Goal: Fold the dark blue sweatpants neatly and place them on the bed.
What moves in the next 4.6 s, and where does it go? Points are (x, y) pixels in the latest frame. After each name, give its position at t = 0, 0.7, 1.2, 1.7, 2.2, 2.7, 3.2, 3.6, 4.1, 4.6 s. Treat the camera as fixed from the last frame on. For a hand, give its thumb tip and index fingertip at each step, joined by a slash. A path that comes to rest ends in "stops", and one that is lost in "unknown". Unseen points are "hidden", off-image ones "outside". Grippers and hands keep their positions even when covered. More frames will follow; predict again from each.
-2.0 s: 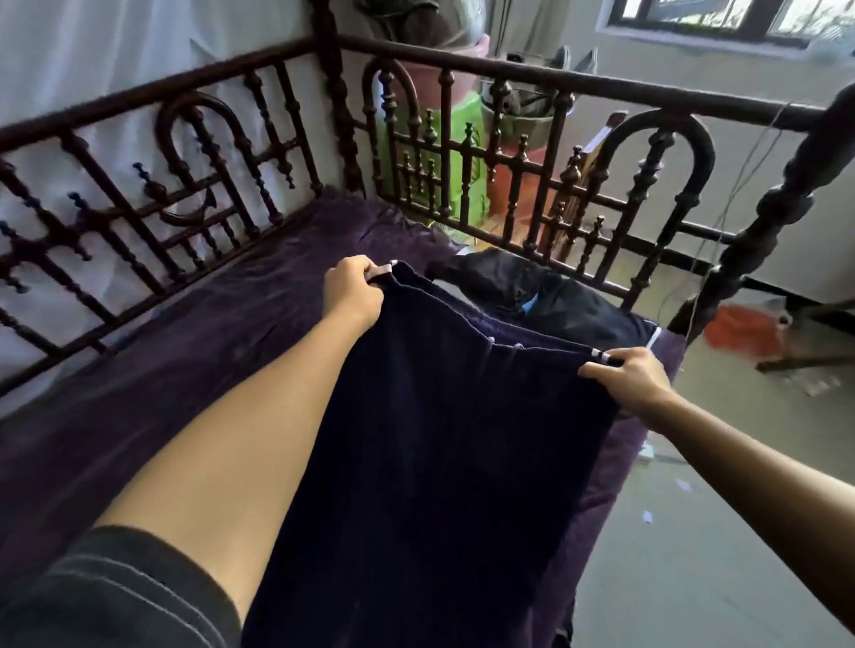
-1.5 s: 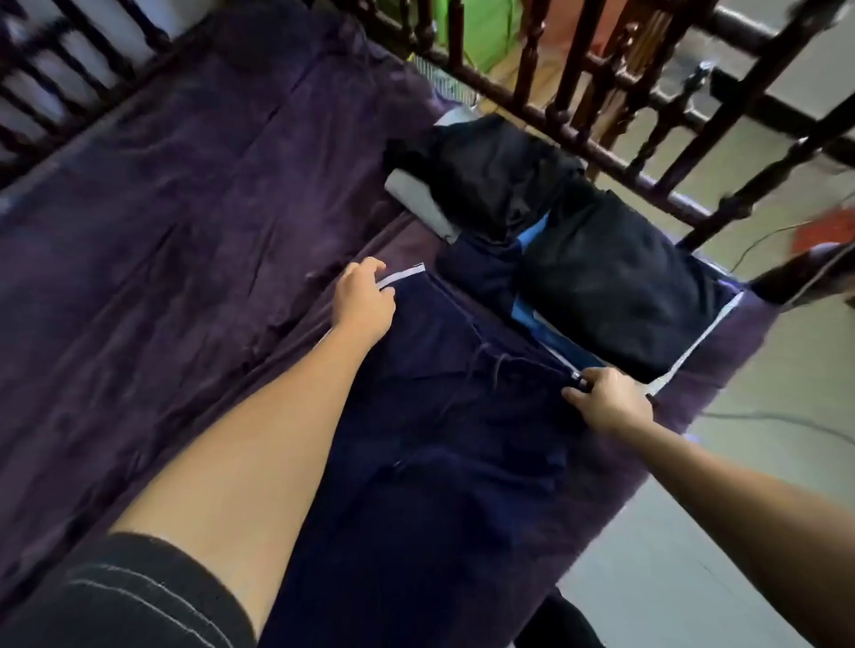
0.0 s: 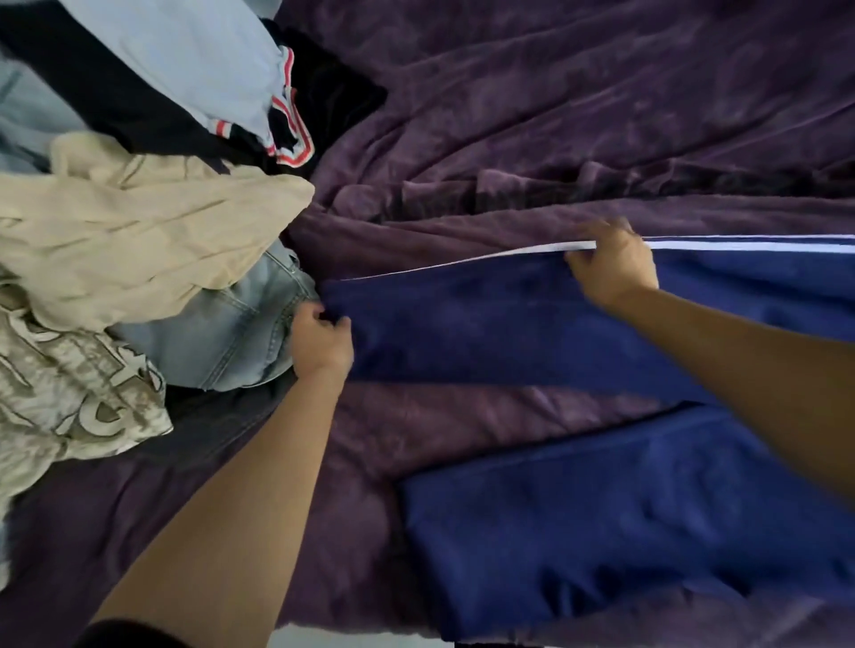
dark blue sweatpants with white stripes: (641, 387) (704, 384) (726, 392) (746, 415) (805, 414) outside (843, 342) (834, 358) (737, 339) (659, 327)
left hand: (346, 316)/(329, 312) (434, 493)/(440, 463) (389, 487)/(364, 437) (619, 483)/(624, 458) (777, 560)/(778, 537) (812, 482)/(806, 456) (794, 285)/(775, 258) (669, 522)/(646, 507) (399, 451)/(371, 415) (365, 394)/(359, 392)
right hand: (572, 254)/(575, 239) (562, 411)/(571, 409) (594, 460)/(585, 433) outside outside outside outside outside (636, 371)/(618, 352) (557, 333)/(561, 331)

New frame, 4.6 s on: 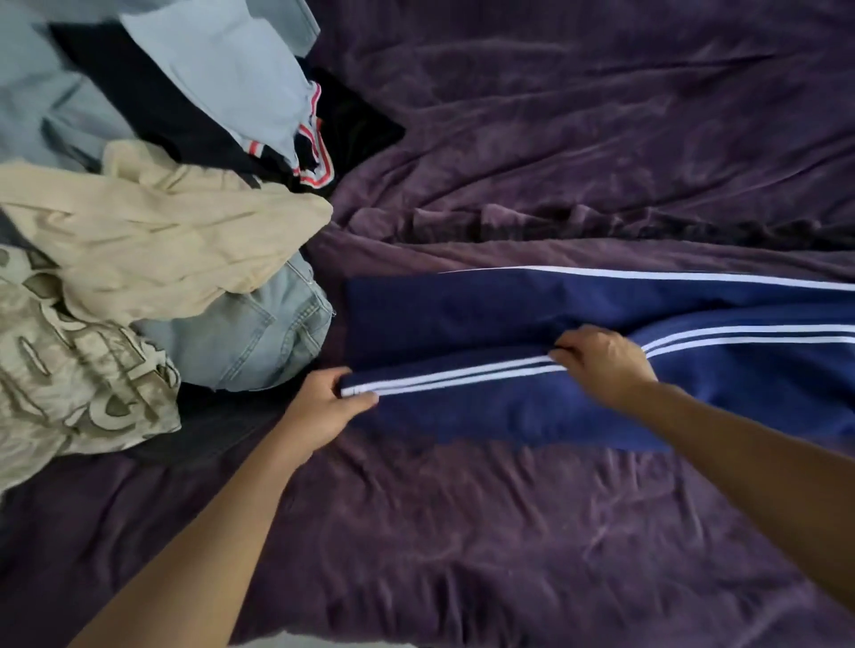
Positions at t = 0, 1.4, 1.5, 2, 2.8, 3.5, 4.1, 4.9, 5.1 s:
dark blue sweatpants with white stripes: (641, 347) (843, 355) (824, 354) (782, 352) (756, 352) (737, 350) (638, 358) (776, 497) outside
left hand: (377, 398)/(372, 395) (739, 324)/(718, 305) (746, 343)/(711, 315) (690, 391)/(674, 347) (674, 411)/(654, 382) (643, 380)/(643, 360) (520, 357)/(498, 340) (669, 454)/(679, 416) (803, 540)/(808, 494)
right hand: (552, 350)/(555, 349) (795, 387)/(802, 353) (845, 397)/(852, 364) outside (764, 389)/(756, 356) outside (649, 372)/(649, 342) (779, 470)/(782, 434) outside

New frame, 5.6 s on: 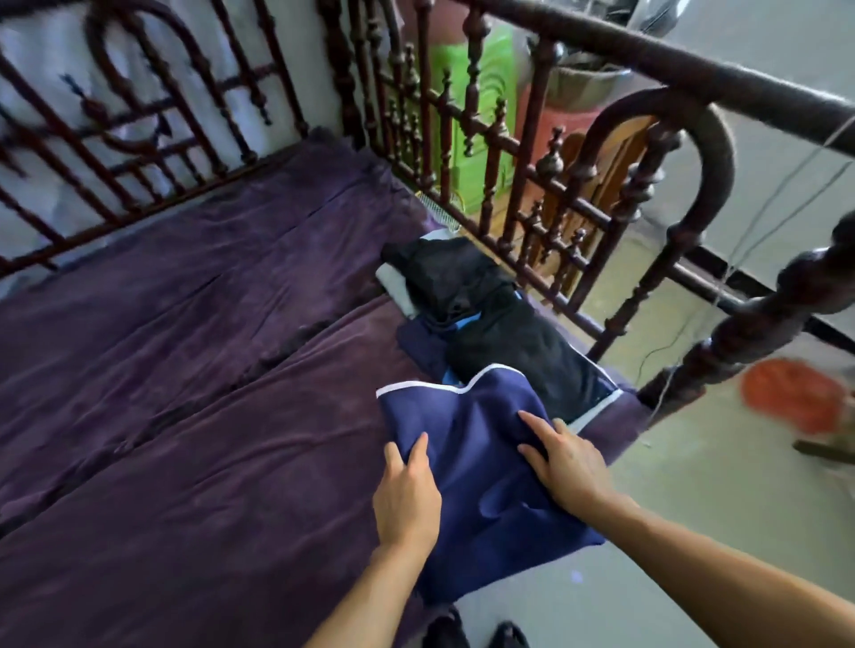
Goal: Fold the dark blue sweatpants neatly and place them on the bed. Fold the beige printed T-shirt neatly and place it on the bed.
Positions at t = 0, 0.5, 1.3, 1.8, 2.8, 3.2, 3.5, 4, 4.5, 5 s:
dark blue sweatpants with white stripes: (481, 474) (470, 281) (449, 279) (435, 263) stops
left hand: (418, 464)/(419, 432) (431, 266)/(423, 255) (446, 305)/(424, 284) (454, 369)/(447, 371) outside outside outside outside outside outside
right hand: (520, 442)/(520, 410) (503, 249)/(500, 227) (466, 286)/(470, 265) (510, 322)/(509, 317) outside outside outside outside outside outside

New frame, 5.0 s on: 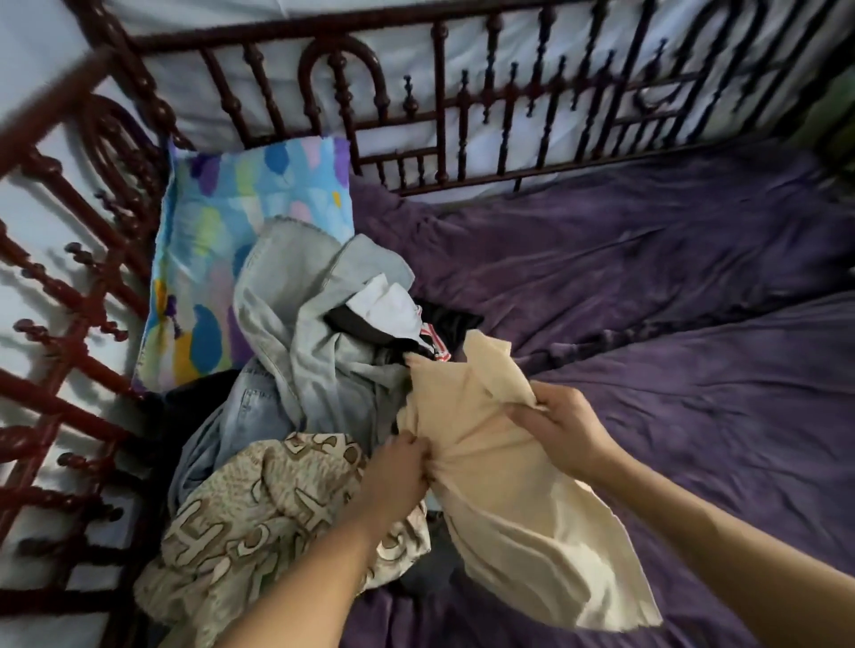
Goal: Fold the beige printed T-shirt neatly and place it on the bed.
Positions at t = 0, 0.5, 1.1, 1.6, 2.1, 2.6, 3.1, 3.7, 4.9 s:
beige printed sleeveless T-shirt: (514, 488) (654, 490) (551, 526) (406, 505) (482, 367) (520, 571) (441, 478) (447, 471) (421, 536)
left hand: (417, 472)/(425, 458) (550, 563)/(561, 550) (441, 400)/(486, 372) (339, 338)/(289, 111) (188, 288)/(186, 322) unknown
right hand: (506, 410)/(511, 423) (797, 355)/(774, 355) (723, 324)/(730, 261) (563, 322)/(566, 402) outside (760, 324)/(716, 291) (831, 152)/(781, 197) (548, 447)/(530, 330) (529, 513)/(529, 472)

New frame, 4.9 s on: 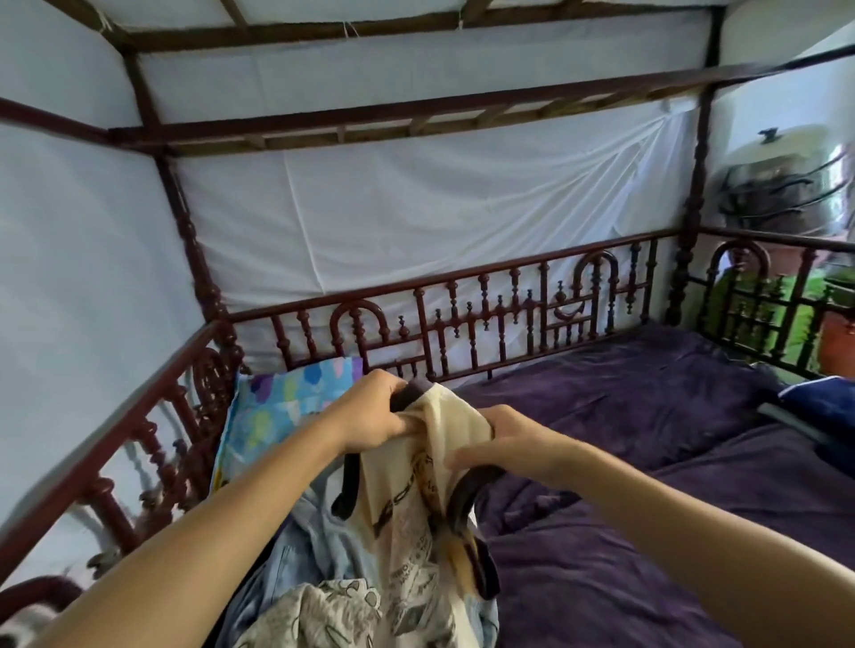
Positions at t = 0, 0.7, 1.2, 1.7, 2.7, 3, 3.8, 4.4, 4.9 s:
beige printed sleeveless T-shirt: (421, 514) (435, 508) (461, 520) (497, 510) (760, 497) (799, 492) (779, 541) (744, 528) (753, 540)
left hand: (433, 426)/(425, 415) (414, 396)/(417, 398) (379, 407)/(376, 406) (427, 368)/(442, 360) (712, 382)/(711, 385) (767, 389)/(768, 394) (644, 514)/(635, 511) (599, 479)/(594, 475) (726, 615)/(683, 626)
right hand: (449, 461)/(452, 457) (480, 456)/(489, 445) (545, 408)/(543, 403) (603, 449)/(614, 448) outside outside (762, 485)/(751, 478) (723, 459)/(718, 455) outside/(850, 603)

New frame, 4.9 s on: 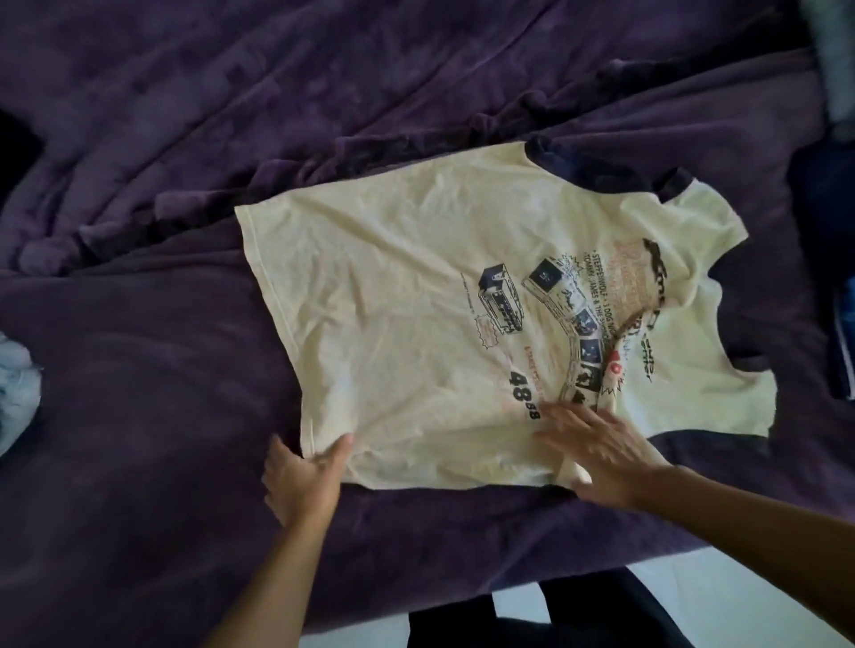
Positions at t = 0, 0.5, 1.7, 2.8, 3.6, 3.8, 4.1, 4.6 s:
beige printed sleeveless T-shirt: (501, 327) (498, 345) (481, 356) (485, 267) (490, 259) (450, 260) (427, 270) (419, 275)
left hand: (353, 444)/(294, 442) (325, 428)/(322, 442) (399, 533)/(401, 488) (284, 223)/(272, 197) (391, 333)/(386, 313) (380, 367)/(372, 348) (402, 365)/(392, 337) (396, 339)/(400, 306)
right hand: (577, 497)/(548, 443) (611, 473)/(607, 444) (618, 478)/(628, 421) (648, 154)/(665, 123) (696, 196)/(710, 190) (566, 212)/(580, 180) (542, 256)/(555, 219) (520, 242)/(533, 233)

